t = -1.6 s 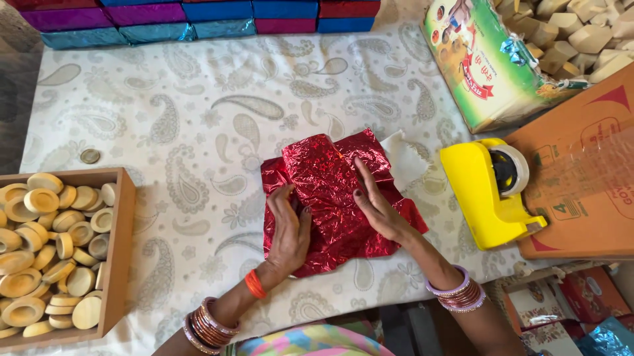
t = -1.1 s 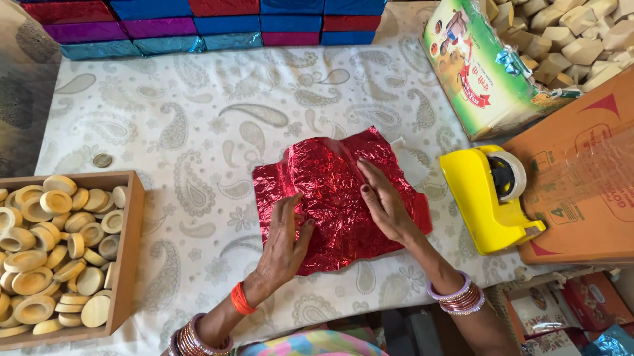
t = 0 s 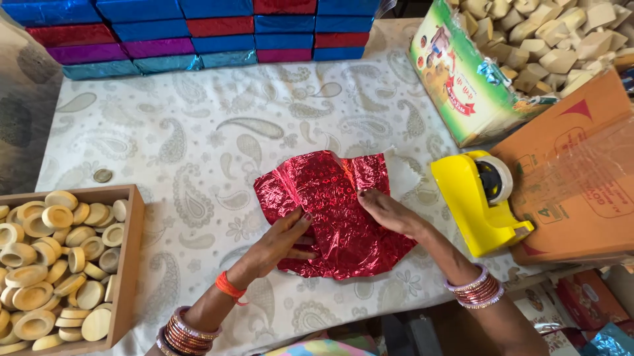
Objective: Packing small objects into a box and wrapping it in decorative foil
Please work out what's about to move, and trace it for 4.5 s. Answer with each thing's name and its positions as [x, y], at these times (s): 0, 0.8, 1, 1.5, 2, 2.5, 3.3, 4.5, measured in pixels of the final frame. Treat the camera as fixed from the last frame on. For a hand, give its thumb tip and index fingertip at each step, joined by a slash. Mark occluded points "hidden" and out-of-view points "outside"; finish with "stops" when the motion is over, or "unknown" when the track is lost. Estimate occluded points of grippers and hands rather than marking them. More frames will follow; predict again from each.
red foil wrapping sheet: [334, 213] [324, 188] [325, 218] [320, 220] [323, 218] [313, 208] [311, 207] [293, 218]
small white box: hidden [326, 192] [321, 201] [327, 204] [332, 206] [307, 189] hidden hidden
left hand: [306, 220]/[302, 211] [294, 210]/[294, 185] [290, 213]/[298, 197] [291, 233]/[308, 214] [302, 203]/[312, 186] [324, 220]/[330, 201] [302, 216]/[317, 196] [253, 236]/[245, 228]
right hand: [362, 198]/[366, 193] [351, 205]/[346, 170] [349, 201]/[339, 181] [333, 215]/[333, 206] [360, 183]/[354, 177] [314, 150]/[302, 167] [314, 270]/[307, 247] [309, 239]/[290, 215]

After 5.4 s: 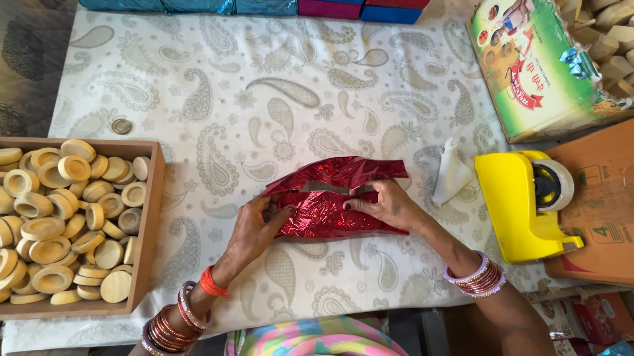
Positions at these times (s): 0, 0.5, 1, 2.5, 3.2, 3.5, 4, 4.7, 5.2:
left hand: [292, 212]/[283, 202] [283, 215]/[275, 206] [349, 245]/[357, 225] [322, 240]/[337, 207] [319, 244]/[329, 204] [320, 241]/[330, 202] [320, 237]/[326, 198] [324, 236]/[328, 196] [287, 193]/[288, 172]
right hand: [347, 207]/[352, 196] [347, 199]/[350, 193] [346, 197]/[349, 186] [357, 216]/[385, 177] [358, 192]/[344, 184] [357, 194]/[344, 185] [355, 200]/[342, 189] [345, 204]/[342, 194] [349, 204]/[345, 196]

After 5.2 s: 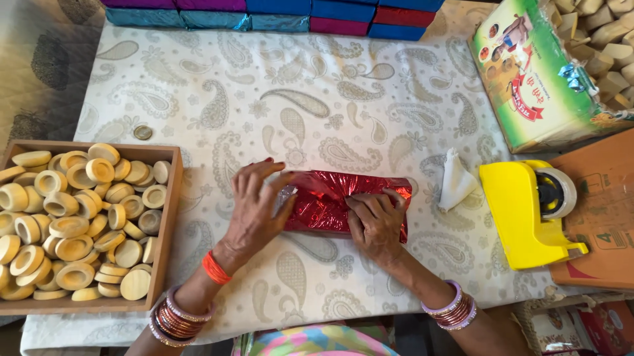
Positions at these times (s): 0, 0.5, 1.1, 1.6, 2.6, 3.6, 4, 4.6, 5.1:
red foil wrapping sheet: [340, 203] [339, 205] [339, 204] [342, 204] [350, 195] [352, 191] [356, 193] stops
left hand: [293, 197]/[294, 177] [294, 218]/[301, 209] [333, 243]/[340, 199] [325, 231]/[335, 205] [334, 220]/[343, 198] [334, 219]/[344, 196] [335, 218]/[347, 195] [331, 220]/[347, 196] [337, 221]/[350, 198]
right hand: [352, 209]/[348, 201] [351, 210]/[347, 202] [347, 214]/[348, 207] [353, 219]/[348, 208] [385, 221]/[375, 207] [464, 210]/[461, 198] [567, 267]/[569, 258] [416, 191]/[416, 193] [411, 188]/[411, 192]

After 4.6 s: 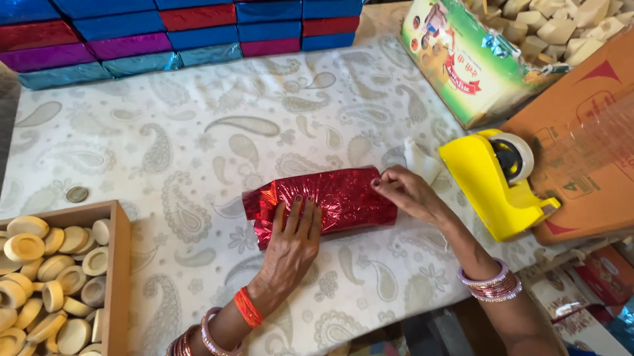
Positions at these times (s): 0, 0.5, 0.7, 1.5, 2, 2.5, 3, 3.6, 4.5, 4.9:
left hand: [305, 234]/[314, 206] [310, 233]/[317, 207] [314, 234]/[318, 207] [305, 231]/[307, 196] [294, 226]/[318, 197] [285, 195]/[294, 170] [273, 198]/[262, 201] [306, 164]/[309, 146] [291, 202]/[300, 194] [292, 212]/[297, 205]
right hand: [380, 182]/[383, 185] [377, 182]/[379, 186] [381, 181]/[374, 184] [334, 235]/[324, 219] [339, 238]/[322, 222] [330, 241]/[320, 225] [319, 254]/[316, 222] [317, 254]/[300, 210] [306, 253]/[298, 210] [288, 272]/[292, 226]

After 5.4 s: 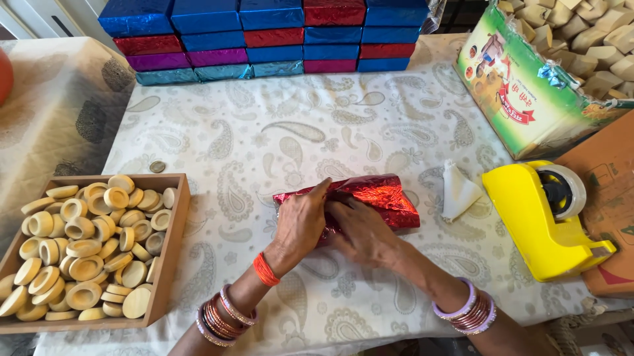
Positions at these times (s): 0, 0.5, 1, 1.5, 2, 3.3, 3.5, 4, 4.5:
left hand: [317, 205]/[327, 179] [314, 218]/[323, 180] [316, 217]/[317, 182] [330, 223]/[330, 186] [356, 241]/[342, 211] [335, 246]/[330, 218] [337, 254]/[319, 229] [344, 221]/[344, 192] [338, 216]/[334, 213]
right hand: [327, 238]/[327, 211] [338, 217]/[332, 201] [342, 213]/[352, 185] [359, 197]/[376, 172] [408, 189]/[408, 151] [375, 229]/[355, 213] [370, 234]/[355, 211] [368, 234]/[357, 211] [369, 237]/[357, 225]

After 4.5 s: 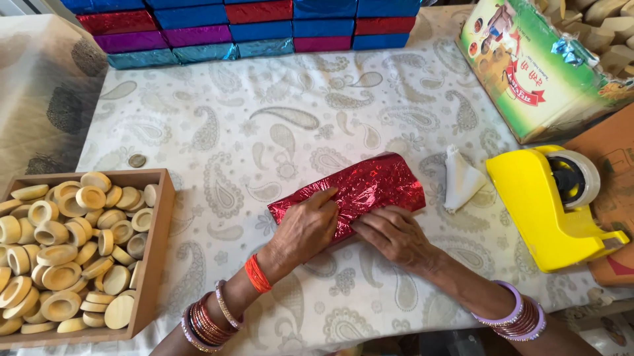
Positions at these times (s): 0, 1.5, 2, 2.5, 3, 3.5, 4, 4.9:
left hand: [333, 214]/[329, 212] [343, 231]/[339, 208] [356, 246]/[348, 206] [351, 243]/[349, 215] [355, 239]/[352, 211] stops
right hand: [368, 234]/[354, 223] [369, 236]/[348, 210] [371, 228]/[375, 171] [432, 185]/[447, 149] outside [628, 242]/[619, 225] [615, 230]/[607, 223] outside/[632, 221]

